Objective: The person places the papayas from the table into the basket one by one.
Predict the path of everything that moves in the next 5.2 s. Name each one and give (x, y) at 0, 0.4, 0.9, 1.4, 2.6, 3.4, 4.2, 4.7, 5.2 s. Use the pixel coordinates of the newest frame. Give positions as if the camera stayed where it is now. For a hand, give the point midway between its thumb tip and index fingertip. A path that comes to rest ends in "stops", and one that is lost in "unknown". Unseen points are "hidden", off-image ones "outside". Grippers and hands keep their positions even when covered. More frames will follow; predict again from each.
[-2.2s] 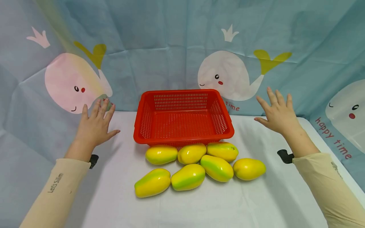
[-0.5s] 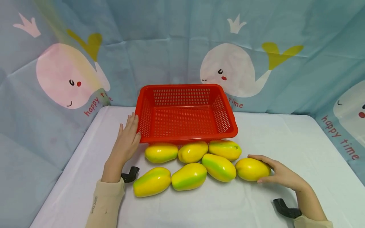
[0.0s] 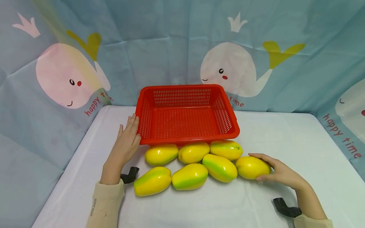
yellow-green papaya: (253, 168) (254, 167) (254, 167) (255, 164) (237, 132) (211, 121) (199, 124) (195, 125) (196, 127)
right hand: (250, 167) (251, 166) (252, 166) (253, 163) (235, 132) (208, 119) (195, 123) (191, 125) (191, 126)

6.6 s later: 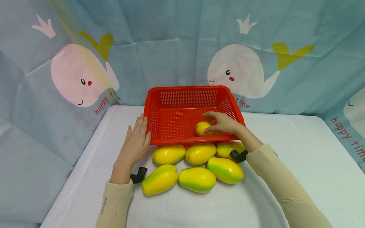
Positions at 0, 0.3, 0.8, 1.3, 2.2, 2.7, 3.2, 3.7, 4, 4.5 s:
right hand: (199, 124) (203, 123) (218, 129) (235, 142) (251, 141) (239, 146) (234, 148) stops

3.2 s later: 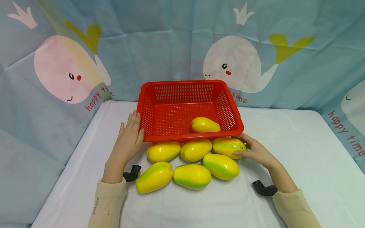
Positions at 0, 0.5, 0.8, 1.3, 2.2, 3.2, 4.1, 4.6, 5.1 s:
yellow-green papaya: (229, 148) (229, 148) (229, 148) (230, 148) (239, 146) (250, 140) (259, 135) (262, 132) (264, 130)
right hand: (230, 144) (229, 145) (229, 145) (228, 146) (237, 144) (250, 137) (259, 131) (263, 128) (266, 126)

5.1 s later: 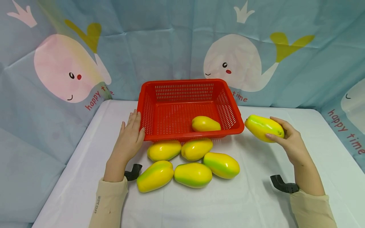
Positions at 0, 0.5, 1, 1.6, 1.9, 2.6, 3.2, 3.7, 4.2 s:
yellow-green papaya: (265, 129) (264, 128) (264, 127) (246, 116) (234, 115) (209, 114) (188, 120) (181, 119) (177, 118)
right hand: (267, 125) (266, 125) (266, 125) (248, 113) (236, 111) (208, 110) (186, 116) (179, 115) (173, 114)

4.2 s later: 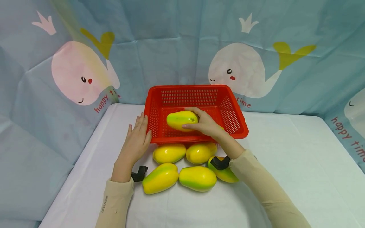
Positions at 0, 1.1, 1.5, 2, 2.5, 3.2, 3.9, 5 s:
yellow-green papaya: (182, 121) (180, 127) (181, 127) (184, 129) stops
right hand: (179, 117) (176, 125) (178, 126) (178, 124) (178, 122) (190, 120) (209, 129) (227, 157)

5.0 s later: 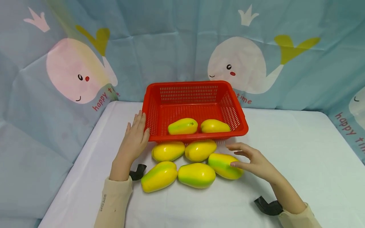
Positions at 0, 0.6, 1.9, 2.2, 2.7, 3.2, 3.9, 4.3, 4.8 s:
yellow-green papaya: (226, 166) (226, 166) (225, 166) (225, 166) (227, 164) (227, 164) (227, 163) (227, 161) (228, 159)
right hand: (226, 156) (226, 162) (221, 165) stops

